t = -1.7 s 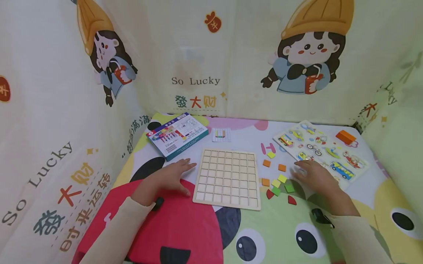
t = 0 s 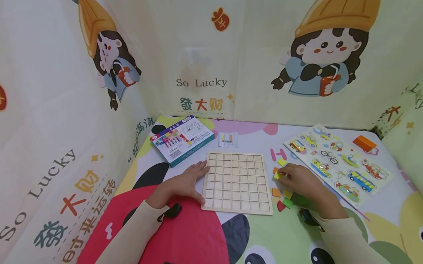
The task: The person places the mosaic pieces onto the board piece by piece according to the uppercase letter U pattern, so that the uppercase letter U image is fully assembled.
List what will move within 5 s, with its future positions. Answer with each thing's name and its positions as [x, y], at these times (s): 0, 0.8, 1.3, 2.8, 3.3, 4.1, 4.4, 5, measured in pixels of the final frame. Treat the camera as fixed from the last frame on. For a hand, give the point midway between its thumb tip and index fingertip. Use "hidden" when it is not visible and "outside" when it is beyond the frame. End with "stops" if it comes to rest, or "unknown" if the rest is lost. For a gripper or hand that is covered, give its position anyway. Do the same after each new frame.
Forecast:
yellow square tile: [277, 176] [244, 167] [231, 164] [220, 162] stops
right hand: [280, 180] [245, 171] [233, 165] [220, 164] [223, 164] [254, 162] [265, 163] [279, 167]

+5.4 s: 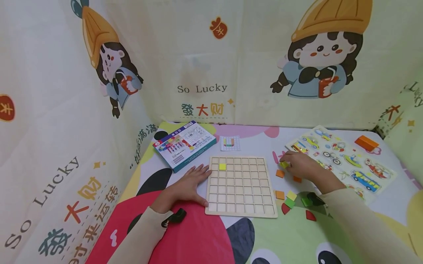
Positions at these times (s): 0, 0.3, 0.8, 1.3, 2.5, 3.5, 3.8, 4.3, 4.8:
yellow square tile: [285, 165] [283, 165] [283, 164] [272, 166] [237, 172] [224, 173] stops
right hand: [284, 168] [283, 168] [283, 167] [274, 168] [237, 175] [224, 175] [222, 175] [222, 176] [227, 176]

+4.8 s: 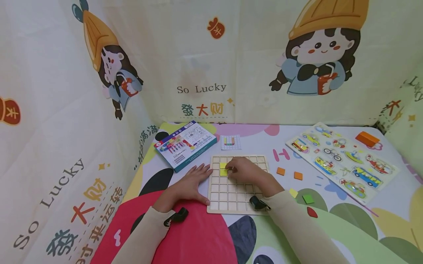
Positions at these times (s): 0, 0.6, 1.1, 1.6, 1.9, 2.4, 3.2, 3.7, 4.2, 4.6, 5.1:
yellow square tile: [293, 193] [293, 193] [293, 193] [293, 193] [293, 193] [292, 192] [290, 187] [280, 181] [269, 179] [259, 178] [247, 179]
right hand: [227, 174] [250, 172] [269, 176] [284, 185] [291, 188] [292, 194] [290, 190] [280, 185] [269, 182] [259, 181] [247, 182]

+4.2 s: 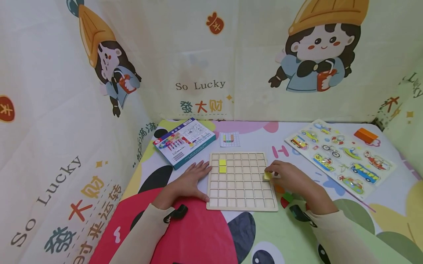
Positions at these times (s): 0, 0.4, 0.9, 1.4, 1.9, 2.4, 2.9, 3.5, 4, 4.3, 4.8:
yellow square tile: [268, 176] [258, 176] [246, 176] [238, 177] [230, 176] [225, 176] stops
right hand: [268, 179] [258, 178] [246, 179] [237, 180] [230, 178] [225, 178] [222, 178] [222, 179] [239, 178] [254, 177] [271, 187]

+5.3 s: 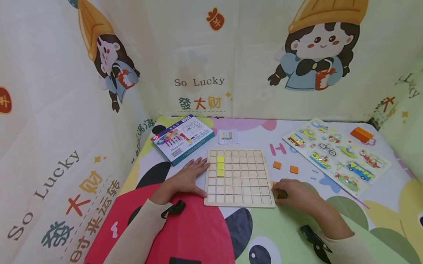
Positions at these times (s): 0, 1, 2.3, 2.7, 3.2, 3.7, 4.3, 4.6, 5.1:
red quarter-circle tile: [280, 197] hidden [281, 183] [271, 181] [255, 179] [241, 180] [228, 179] [224, 180] [222, 180]
right hand: [276, 200] [286, 191] [280, 187] [270, 185] [254, 184] [239, 186] [226, 184] [222, 185] [221, 184]

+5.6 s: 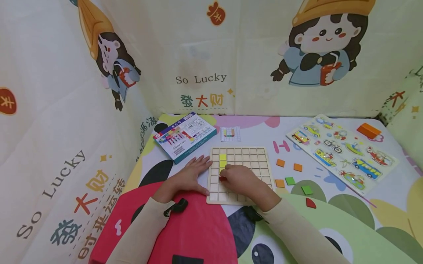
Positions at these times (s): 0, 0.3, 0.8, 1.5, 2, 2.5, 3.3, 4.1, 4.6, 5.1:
right hand: [221, 183] [220, 182] [221, 181] [229, 180] [247, 180] [268, 178] [288, 185] [290, 187] [288, 184] [283, 181]

